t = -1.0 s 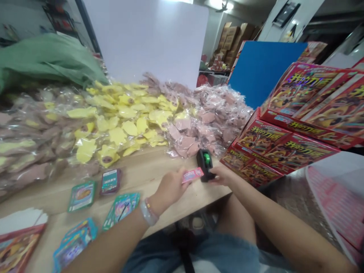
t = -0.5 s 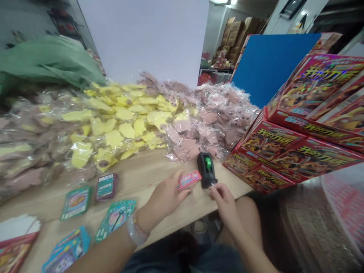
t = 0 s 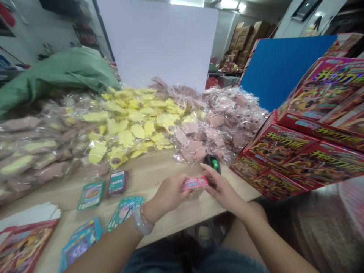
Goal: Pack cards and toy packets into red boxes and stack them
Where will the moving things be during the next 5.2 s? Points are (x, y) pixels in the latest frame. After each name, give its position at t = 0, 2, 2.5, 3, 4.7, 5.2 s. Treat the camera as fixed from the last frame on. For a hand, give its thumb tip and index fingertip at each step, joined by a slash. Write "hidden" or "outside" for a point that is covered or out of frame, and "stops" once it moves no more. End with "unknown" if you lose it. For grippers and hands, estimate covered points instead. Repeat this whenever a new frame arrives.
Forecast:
red printed toy box: (195, 183) hidden (192, 170) outside outside outside
red printed toy box: hidden outside (104, 234) (278, 176) outside hidden
left hand: (188, 189)/(192, 183) (34, 243)/(7, 229) unknown

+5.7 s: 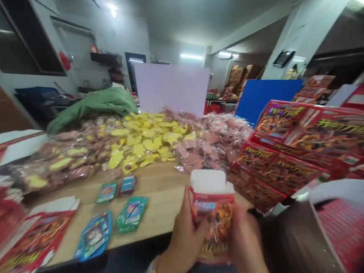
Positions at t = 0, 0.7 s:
red printed toy box: (212, 221) (195, 229)
left hand: (211, 219)/(189, 188) (185, 224)/(182, 201)
right hand: (228, 201)/(204, 195) (208, 205)/(194, 208)

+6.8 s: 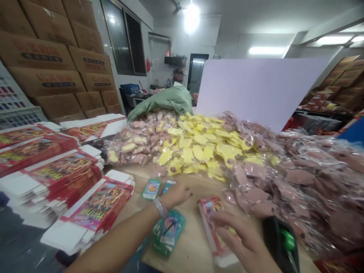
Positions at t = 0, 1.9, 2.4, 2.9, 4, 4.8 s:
red printed toy box: (217, 226) (217, 226) (217, 226) (217, 226) (217, 226) (215, 235)
right hand: (220, 235)/(213, 225) (172, 196)/(169, 195) (169, 198)/(167, 191) (166, 200)/(167, 195) (179, 193)/(174, 193) (247, 225)/(242, 225)

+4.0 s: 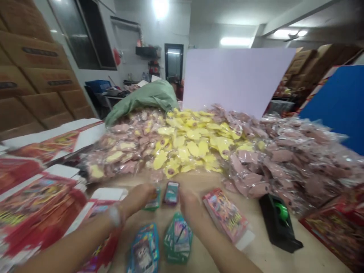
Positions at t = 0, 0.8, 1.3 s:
red printed toy box: (226, 216) (224, 226) (224, 218)
orange and blue picture cards: hidden (249, 217) (270, 205)
right hand: (185, 196)/(179, 197) (257, 212)/(251, 213) (285, 202)/(276, 203)

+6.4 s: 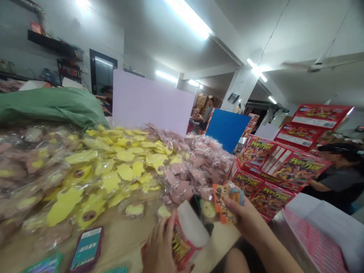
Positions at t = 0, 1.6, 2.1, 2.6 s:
red printed toy box: (181, 239) hidden hidden outside

